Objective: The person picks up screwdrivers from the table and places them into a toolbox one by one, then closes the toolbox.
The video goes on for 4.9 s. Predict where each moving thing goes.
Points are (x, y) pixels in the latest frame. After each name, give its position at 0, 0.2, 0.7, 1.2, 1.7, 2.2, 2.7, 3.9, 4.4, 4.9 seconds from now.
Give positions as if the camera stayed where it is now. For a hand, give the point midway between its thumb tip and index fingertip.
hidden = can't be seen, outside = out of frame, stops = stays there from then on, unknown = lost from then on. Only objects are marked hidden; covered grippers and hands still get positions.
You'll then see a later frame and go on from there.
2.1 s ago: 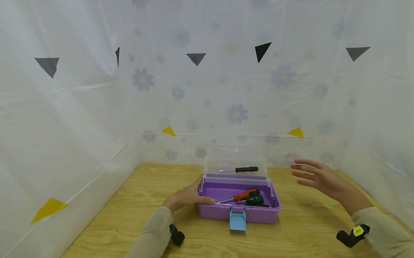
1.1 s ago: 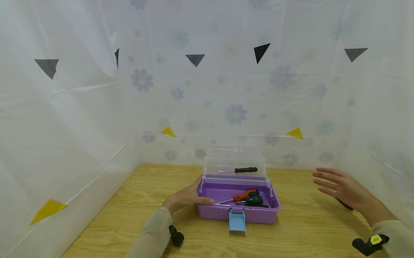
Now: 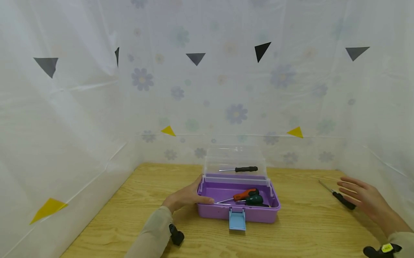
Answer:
long black-handled screwdriver: (337, 195) (337, 195) (337, 195) (338, 195) (334, 194) (333, 193) (331, 191) (314, 181) (302, 175) (284, 170)
right hand: (346, 182) (347, 184) (337, 187) (336, 193) (342, 188) (344, 187) (341, 183) (327, 175) (316, 169) (296, 163)

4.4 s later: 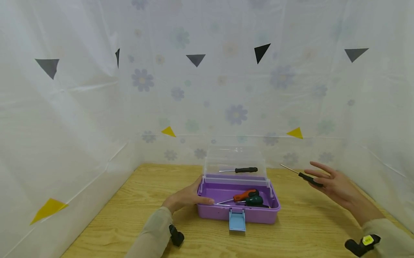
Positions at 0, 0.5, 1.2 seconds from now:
long black-handled screwdriver: (302, 176) (284, 170) (268, 169)
right hand: (315, 170) (296, 164) (279, 160)

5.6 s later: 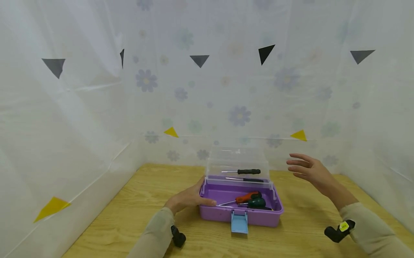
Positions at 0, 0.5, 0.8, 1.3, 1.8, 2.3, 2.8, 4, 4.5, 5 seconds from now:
small black screwdriver: hidden hidden hidden (349, 201) (349, 201) (349, 201) (347, 199) (347, 200) (346, 197) (341, 196)
right hand: (293, 161) (310, 166) (320, 169) (334, 174) (339, 180) (347, 186) (347, 193) (352, 192) (350, 191) (339, 186)

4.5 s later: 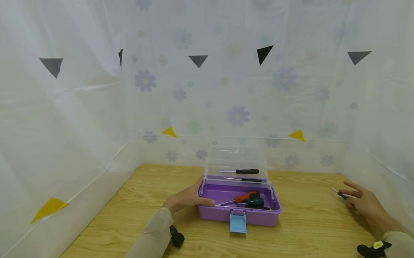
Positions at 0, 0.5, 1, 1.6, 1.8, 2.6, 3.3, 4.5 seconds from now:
small black screwdriver: (343, 196) (338, 195) (331, 192) (326, 189) (324, 188) (311, 184) (294, 179) (272, 174)
right hand: (347, 190) (336, 186) (330, 183) (323, 181) (322, 180) (310, 175) (294, 171) (273, 167)

